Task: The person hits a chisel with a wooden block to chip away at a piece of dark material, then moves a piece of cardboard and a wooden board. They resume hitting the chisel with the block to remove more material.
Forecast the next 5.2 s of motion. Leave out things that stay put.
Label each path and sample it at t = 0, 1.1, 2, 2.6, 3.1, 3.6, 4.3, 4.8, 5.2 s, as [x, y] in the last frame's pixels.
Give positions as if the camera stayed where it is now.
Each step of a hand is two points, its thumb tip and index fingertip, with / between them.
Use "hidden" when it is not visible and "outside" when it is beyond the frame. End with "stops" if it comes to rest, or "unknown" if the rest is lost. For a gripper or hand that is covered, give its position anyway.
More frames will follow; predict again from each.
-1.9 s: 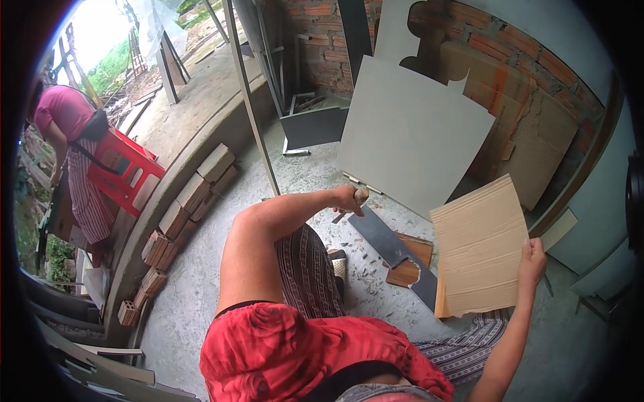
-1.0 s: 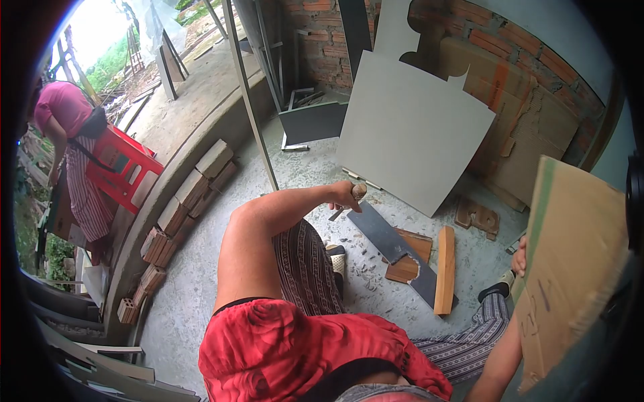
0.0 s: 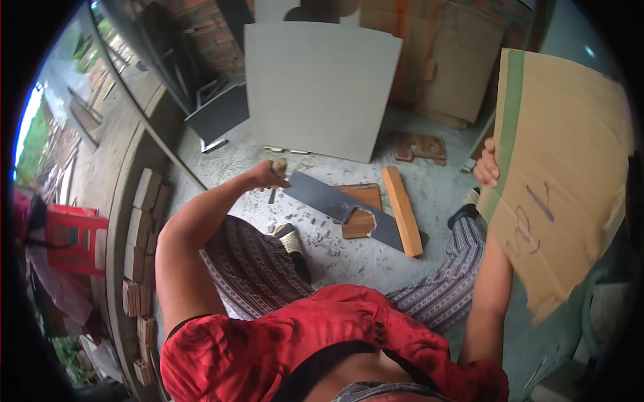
wooden-handled chisel: [277, 177] [348, 189] [349, 188] [351, 189] [349, 186] [348, 188] [344, 189] [333, 236] [328, 220]
long wooden block: [401, 211] [404, 212] [397, 150] [393, 142] [429, 158] [408, 159] [377, 192] [397, 198] [407, 216]
cardboard piece with green stripe: [558, 176] [465, 204] stops
left hand: [288, 187]/[278, 182] [361, 190]/[355, 189] [362, 193]/[351, 189] [363, 196]/[357, 188] [359, 193]/[351, 190] [360, 196]/[352, 192] [358, 195]/[353, 192] [333, 216]/[335, 220] [329, 204]/[330, 208]
right hand: [517, 147]/[492, 149] [403, 238]/[430, 220] [401, 210]/[413, 190] [399, 223]/[415, 199] [421, 221]/[423, 186] [405, 230]/[410, 188] [388, 232]/[398, 209] [409, 233]/[422, 210] [421, 248]/[431, 226]

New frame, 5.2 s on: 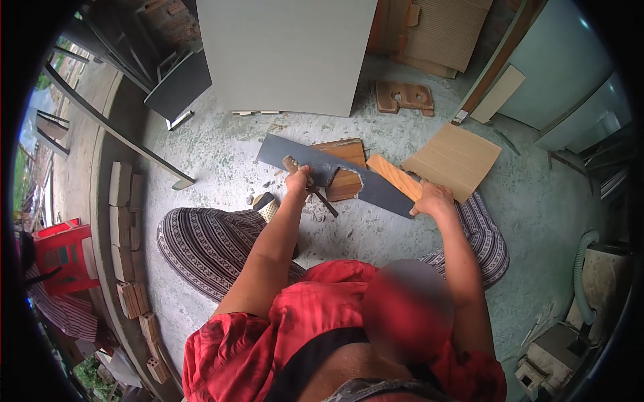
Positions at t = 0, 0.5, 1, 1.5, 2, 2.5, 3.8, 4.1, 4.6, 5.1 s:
wooden-handled chisel: [309, 184] [307, 156] [329, 146] [333, 152] [337, 144] [337, 148] [335, 144] [334, 145] stops
long wooden block: [397, 179] [397, 163] [389, 144] [359, 147] [400, 118] [365, 148] [401, 104] [375, 148] [387, 100] [388, 106]
dark grey notched board: [340, 169] [352, 180] stops
left hand: [308, 167]/[310, 171] [312, 141]/[312, 144] [343, 146]/[338, 146] [349, 150]/[345, 146] [348, 148]/[343, 146] [354, 153]/[351, 147] [347, 149]/[342, 146] [344, 150]/[342, 147] [346, 156]/[338, 152] [344, 156]/[341, 148]
right hand: [414, 213]/[425, 187] [413, 204]/[426, 178] [399, 193]/[419, 166] [384, 196]/[400, 168] [408, 191]/[425, 159] [390, 199]/[404, 177] [398, 191]/[414, 167] [386, 195]/[396, 172] [389, 193]/[409, 164] [386, 194]/[405, 170]

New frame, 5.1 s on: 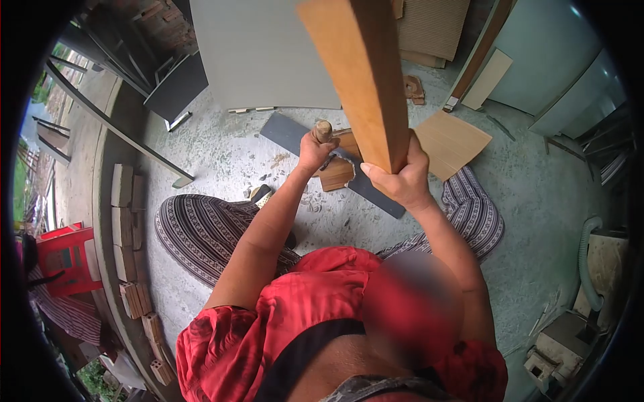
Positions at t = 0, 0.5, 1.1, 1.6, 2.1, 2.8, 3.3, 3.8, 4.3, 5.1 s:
wooden-handled chisel: [324, 138] [316, 142] [319, 144] [314, 152] [314, 146] [311, 152] [309, 146] [311, 146] [314, 144] [323, 143]
long wooden block: [364, 80] [344, 121] [331, 120] [327, 134] [326, 119] [325, 139] [328, 97] [313, 101] [343, 109] [335, 105]
left hand: [335, 142]/[332, 135] [329, 146]/[324, 140] [332, 147]/[328, 138] [329, 145]/[326, 138] [328, 149]/[324, 141] [324, 148]/[320, 141] [325, 149]/[316, 149] [325, 151]/[320, 143] [330, 146]/[324, 142] [336, 147]/[332, 139]
right hand: [370, 163]/[386, 140] [367, 173]/[380, 152] [363, 180]/[376, 153] [364, 186]/[372, 159] [360, 180]/[371, 154] [362, 189]/[370, 165] [360, 176]/[372, 146] [354, 181]/[366, 148] [372, 173]/[381, 151] [372, 175]/[382, 151]

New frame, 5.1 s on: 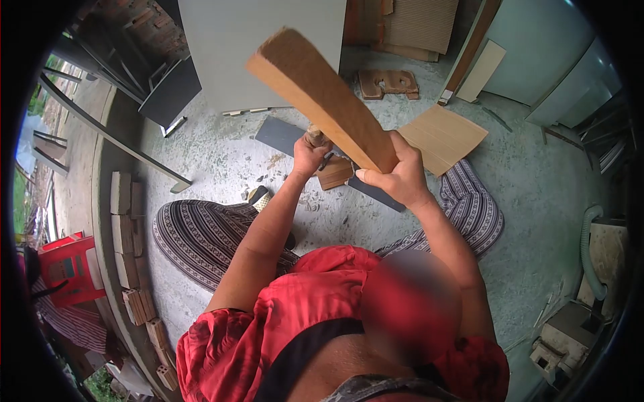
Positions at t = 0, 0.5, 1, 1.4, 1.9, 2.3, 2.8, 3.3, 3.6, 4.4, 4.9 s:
wooden-handled chisel: [317, 142] [318, 139] [318, 143] [319, 139] [323, 141] [325, 136] [321, 145] [319, 137] [319, 140] [311, 142] [317, 159]
long wooden block: [325, 103] [336, 115] [333, 131] [335, 108] [336, 114] [345, 123] [334, 130] [338, 87] [333, 123] [329, 108] [318, 133]
right hand: [365, 172]/[374, 147] [371, 173]/[381, 152] [370, 175]/[380, 152] [366, 169]/[378, 146] [371, 170]/[381, 149] [377, 169]/[387, 152] [371, 172]/[378, 153] [371, 165]/[381, 137] [370, 174]/[378, 153] [366, 168]/[377, 147] [360, 179]/[369, 155]

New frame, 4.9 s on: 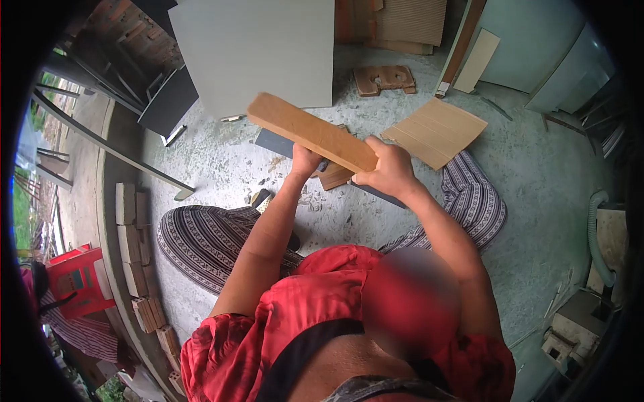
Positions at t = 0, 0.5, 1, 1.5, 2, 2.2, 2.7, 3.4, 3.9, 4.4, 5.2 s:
wooden-handled chisel: [316, 159] [309, 143] [326, 195] [335, 185] [318, 174] [316, 168] [248, 95] [259, 88] [256, 88] [270, 101] [319, 123]
long wooden block: [314, 134] [360, 136] [387, 148] [389, 147] stops
left hand: [323, 142]/[320, 133] [321, 144]/[317, 141] [331, 181]/[330, 187] [337, 177]/[338, 180] [322, 164]/[322, 165] [322, 158]/[321, 160] [255, 88]/[261, 87] [273, 86]/[269, 87] [269, 86]/[266, 83] [284, 106]/[279, 101] [326, 145]/[327, 128]
right hand: [358, 176]/[366, 151] [373, 166]/[382, 149] [398, 168]/[404, 153] [395, 168]/[401, 146] [348, 107]/[348, 111] [570, 370]/[537, 332] unknown

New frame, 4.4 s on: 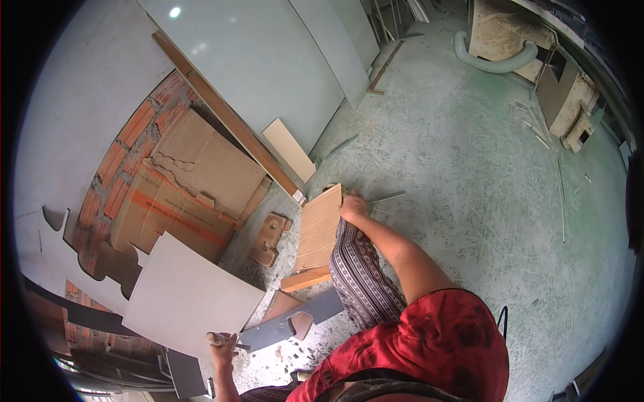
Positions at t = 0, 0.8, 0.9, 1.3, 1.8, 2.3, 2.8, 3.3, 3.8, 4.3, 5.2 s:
wooden-handled chisel: [225, 342] [255, 331] [252, 329] [224, 341] [214, 359] [216, 359] [211, 355] [202, 355] [202, 351] [204, 349] [217, 372]
cardboard piece with green stripe: [318, 229] [318, 229] [318, 229] [318, 229] [318, 229] [318, 229] [275, 229] [207, 239] [203, 227] [192, 233] [199, 252]
left hand: [234, 337]/[229, 336] [271, 337]/[262, 328] [268, 336]/[260, 327] [237, 336]/[233, 342] [223, 352]/[222, 355] [221, 352]/[220, 355] [214, 347]/[214, 349] [208, 348]/[209, 349] [207, 344]/[210, 347] [208, 342]/[211, 346] [215, 367]/[216, 363]
right hand: [342, 207]/[348, 198] [255, 335]/[252, 326] [250, 334]/[249, 323] [259, 308]/[260, 301] [312, 278]/[314, 268] [317, 273]/[336, 271] [292, 219]/[292, 189] [216, 205]/[218, 197] [207, 192]/[211, 192] [204, 218]/[206, 200] [337, 286]/[322, 265]

